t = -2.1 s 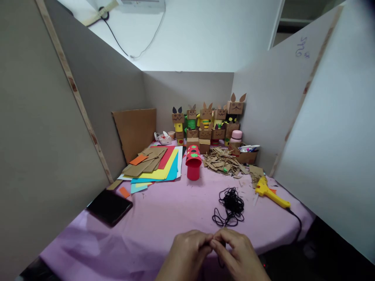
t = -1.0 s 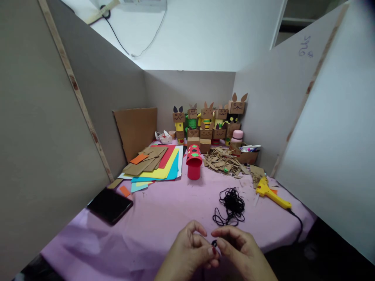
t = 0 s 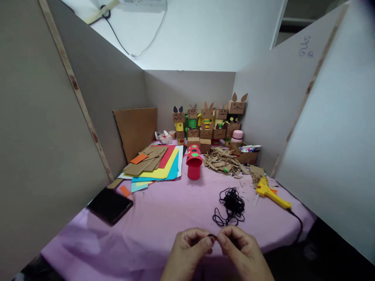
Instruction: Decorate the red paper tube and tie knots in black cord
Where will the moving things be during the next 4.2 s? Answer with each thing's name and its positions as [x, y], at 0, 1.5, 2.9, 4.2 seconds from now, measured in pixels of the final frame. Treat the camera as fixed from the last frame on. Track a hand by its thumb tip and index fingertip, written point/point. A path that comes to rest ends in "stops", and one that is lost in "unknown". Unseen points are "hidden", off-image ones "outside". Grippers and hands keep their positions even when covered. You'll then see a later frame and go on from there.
black cord length: [213, 237] [214, 245] [213, 243] [209, 245]
right hand: [217, 232]/[219, 247] [218, 234]/[216, 258] [214, 241]/[214, 252] [217, 230]/[210, 230]

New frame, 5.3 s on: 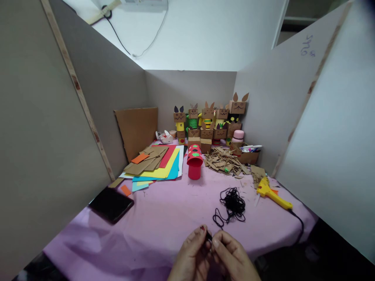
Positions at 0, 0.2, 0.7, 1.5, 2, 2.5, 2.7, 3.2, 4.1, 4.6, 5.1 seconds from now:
black cord length: [209, 238] [209, 233] [206, 235] [205, 230] [205, 231] [201, 229] [201, 230] [205, 228] [205, 225] [215, 251] [214, 244]
right hand: [213, 238]/[215, 252] [215, 237]/[216, 252] [213, 239]/[212, 252] [212, 238]/[212, 254] [220, 229]/[204, 239] [210, 240]/[207, 254] [219, 230]/[212, 225] [210, 236]/[211, 250] [210, 238]/[207, 244] [215, 237]/[208, 230] [211, 228]/[213, 239]

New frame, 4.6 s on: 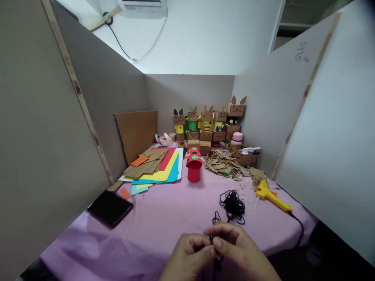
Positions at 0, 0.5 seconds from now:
left hand: [220, 245]/[220, 263] [221, 244]/[219, 252]
right hand: [214, 240]/[208, 233] [211, 231]/[213, 242]

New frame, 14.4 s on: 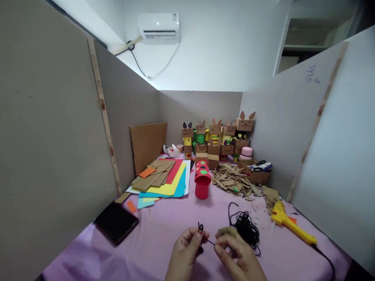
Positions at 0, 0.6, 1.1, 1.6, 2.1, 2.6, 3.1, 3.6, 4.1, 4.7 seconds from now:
black cord length: [202, 229] [220, 267] [213, 252] [209, 250] [204, 248] [201, 248] [208, 255] [213, 263] stops
left hand: [203, 232]/[205, 238] [221, 267]/outside [212, 254]/[212, 268] [210, 252]/[211, 259] [207, 250]/[204, 261] [202, 248]/[201, 258] [209, 255]/[208, 266] [210, 264]/outside [212, 263]/[213, 276] [212, 264]/[213, 278]
right hand: [216, 246]/[215, 253] [210, 252]/[217, 260] [212, 261]/[210, 273] [214, 258]/[211, 267] [221, 257]/[219, 267] unknown

